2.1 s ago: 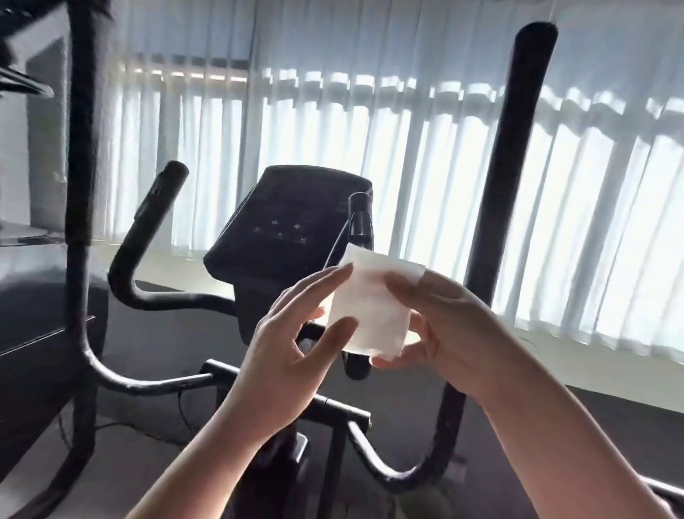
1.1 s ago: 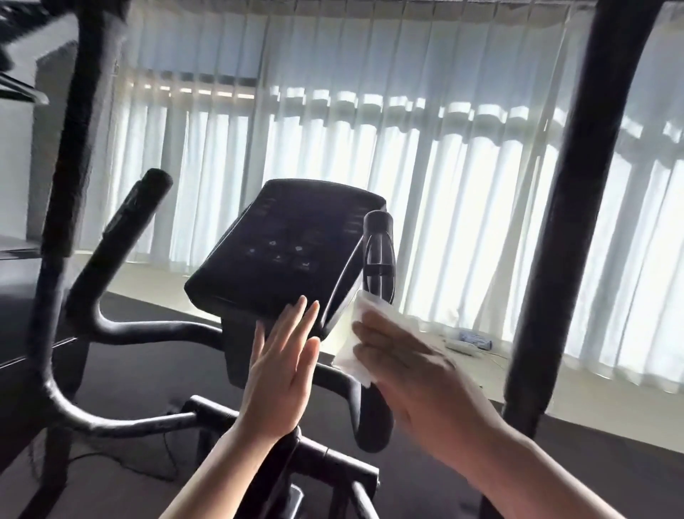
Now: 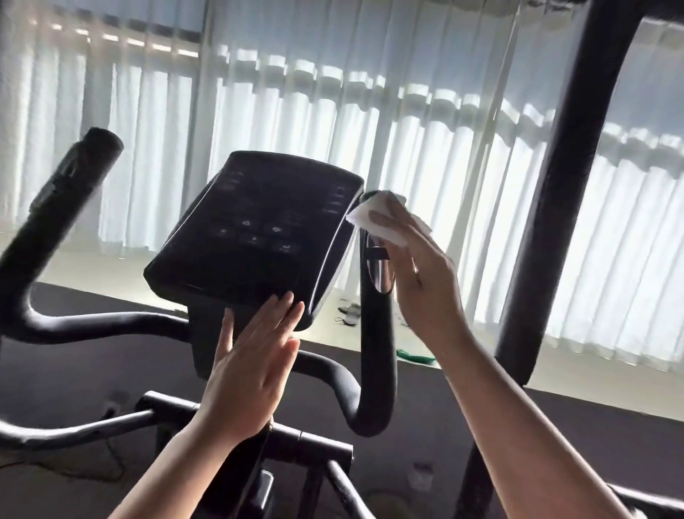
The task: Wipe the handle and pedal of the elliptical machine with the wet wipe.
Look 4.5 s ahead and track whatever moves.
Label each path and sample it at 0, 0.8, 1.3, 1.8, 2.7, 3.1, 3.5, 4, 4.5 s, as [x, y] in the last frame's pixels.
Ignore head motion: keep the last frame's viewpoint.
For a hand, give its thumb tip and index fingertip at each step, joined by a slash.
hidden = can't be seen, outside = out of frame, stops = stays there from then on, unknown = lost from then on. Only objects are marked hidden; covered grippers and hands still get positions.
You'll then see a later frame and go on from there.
white wet wipe: [382, 218] [376, 355] [413, 320] [381, 448] [378, 466] [270, 513] [307, 349] [309, 368] [305, 366]
left hand: [295, 337]/[299, 297] [295, 342]/[298, 297] [299, 347]/[297, 298] [302, 350]/[301, 296] [320, 391]/[315, 363] [271, 479]/[261, 482] [302, 374]/[303, 366] [307, 386]/[314, 354] [311, 374]/[302, 345]
right hand: [387, 243]/[372, 223] [376, 377]/[360, 364] [398, 353]/[390, 316] [381, 475]/[374, 432] [398, 491]/[372, 458] outside/[312, 502] [344, 411]/[347, 390] [337, 400]/[345, 390] [340, 398]/[344, 388]

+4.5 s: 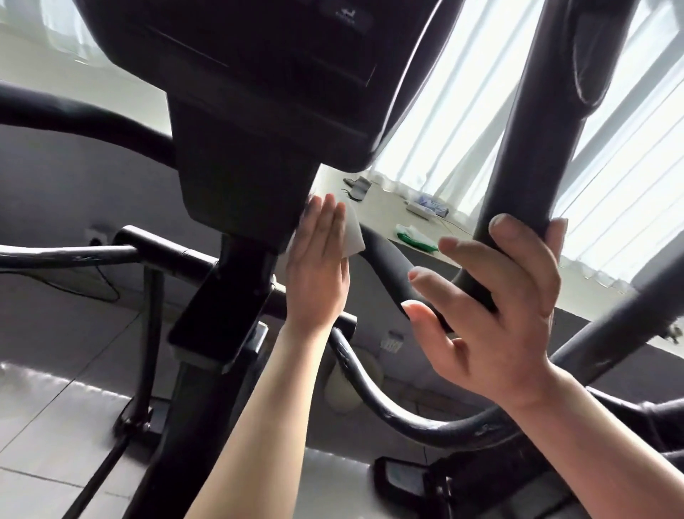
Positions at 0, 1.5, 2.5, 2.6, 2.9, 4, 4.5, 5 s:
white wet wipe: [333, 229] [408, 275] [459, 289] [526, 229] [485, 284] outside outside [630, 304]
left hand: [338, 240]/[333, 201] [424, 264]/[478, 278] [466, 295]/[490, 222] [542, 288]/[528, 195] [512, 327]/[489, 253] outside outside outside
right hand: [413, 280]/[422, 267] [468, 229]/[429, 193] [560, 216]/[485, 117] [673, 176]/[550, 75] outside unknown

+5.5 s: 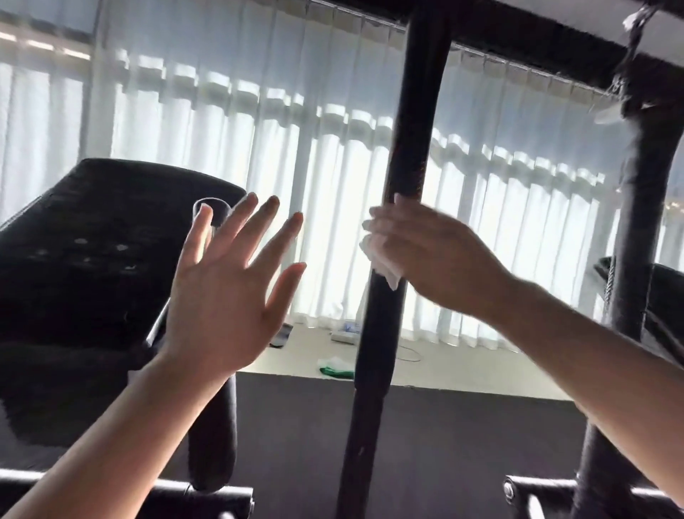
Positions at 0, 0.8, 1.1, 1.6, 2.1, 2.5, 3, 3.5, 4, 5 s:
white wet wipe: [379, 257] [453, 178] [487, 146] outside outside [432, 121] [390, 216] [435, 253] [408, 375] outside
left hand: [296, 259]/[289, 216] [418, 164]/[421, 155] [442, 125]/[456, 104] [349, 107]/[340, 100] [398, 104]/[399, 94] [413, 141]/[410, 133] [372, 224]/[391, 216] [381, 292]/[393, 283] [382, 303]/[393, 291] [430, 119]/[437, 83]
right hand: [378, 237]/[380, 242] [462, 152]/[426, 151] [485, 107]/[436, 111] [427, 22]/[415, 9] [459, 13]/outside [428, 149]/[416, 121] [402, 230]/[383, 212] [433, 278]/[423, 250] [421, 385]/[396, 359] [462, 21]/[448, 1]

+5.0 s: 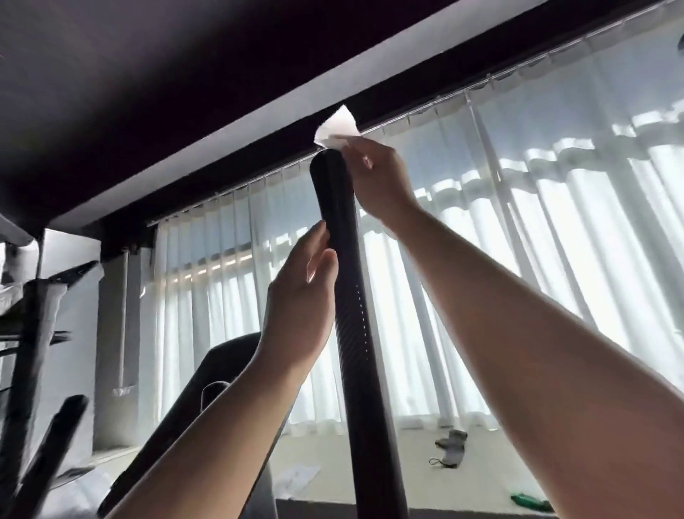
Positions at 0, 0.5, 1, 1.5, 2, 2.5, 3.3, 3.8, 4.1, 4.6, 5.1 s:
white wet wipe: [337, 129] [373, 151] [377, 294] outside outside outside outside outside [348, 508] [337, 249] [357, 241]
left hand: [327, 247]/[328, 211] [324, 259]/[332, 218] [334, 308]/[339, 254] outside outside outside outside outside outside/[363, 516] [408, 364]/[402, 344] [411, 260]/[403, 246]
right hand: [348, 142]/[334, 135] [378, 175]/[364, 157] [384, 321]/[363, 292] outside outside outside outside outside [340, 492]/[341, 501] [336, 259]/[334, 236] [359, 250]/[361, 225]

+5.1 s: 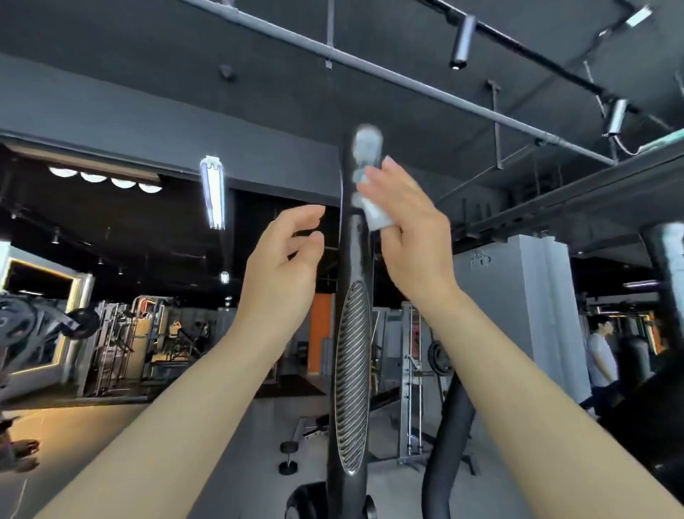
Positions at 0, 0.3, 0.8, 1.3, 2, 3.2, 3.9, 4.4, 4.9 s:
white wet wipe: [373, 200] [353, 123] [398, 109] [358, 235] [352, 310] [368, 483] [383, 177] [365, 339] [372, 515]
left hand: [316, 228]/[329, 200] [333, 203]/[341, 184] [328, 211]/[345, 199] [324, 225]/[342, 211] [312, 277]/[329, 267] [341, 357]/[353, 336] [357, 267]/[365, 249] [377, 276]/[387, 279] [348, 477]/[361, 445]
right hand: [381, 205]/[359, 190] [357, 123]/[338, 137] [401, 118]/[382, 97] [359, 260]/[343, 225] [350, 336]/[330, 318] [367, 507]/[362, 455] [387, 184]/[379, 158] [360, 363]/[358, 318] outside/[361, 486]

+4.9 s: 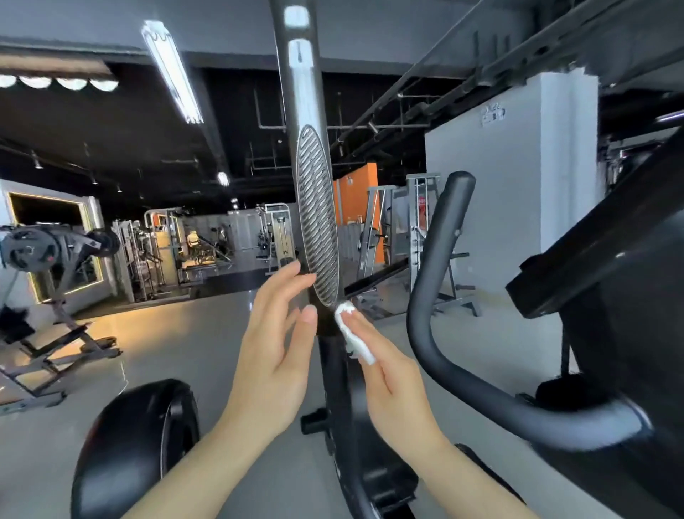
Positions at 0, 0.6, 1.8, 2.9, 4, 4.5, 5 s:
white wet wipe: [354, 332] [430, 252] [427, 303] [419, 328] [433, 354] [428, 333] [445, 412]
left hand: [313, 298]/[328, 275] [372, 270]/[377, 244] [369, 270]/[378, 249] [372, 371]/[372, 350] [398, 355]/[399, 331] [390, 348]/[396, 327] [394, 362]/[408, 334]
right hand: [360, 354]/[342, 312] [444, 275]/[425, 256] [435, 327]/[415, 287] [426, 367]/[410, 341] [447, 367]/[427, 352] [435, 358]/[426, 321] [472, 397]/[454, 387]

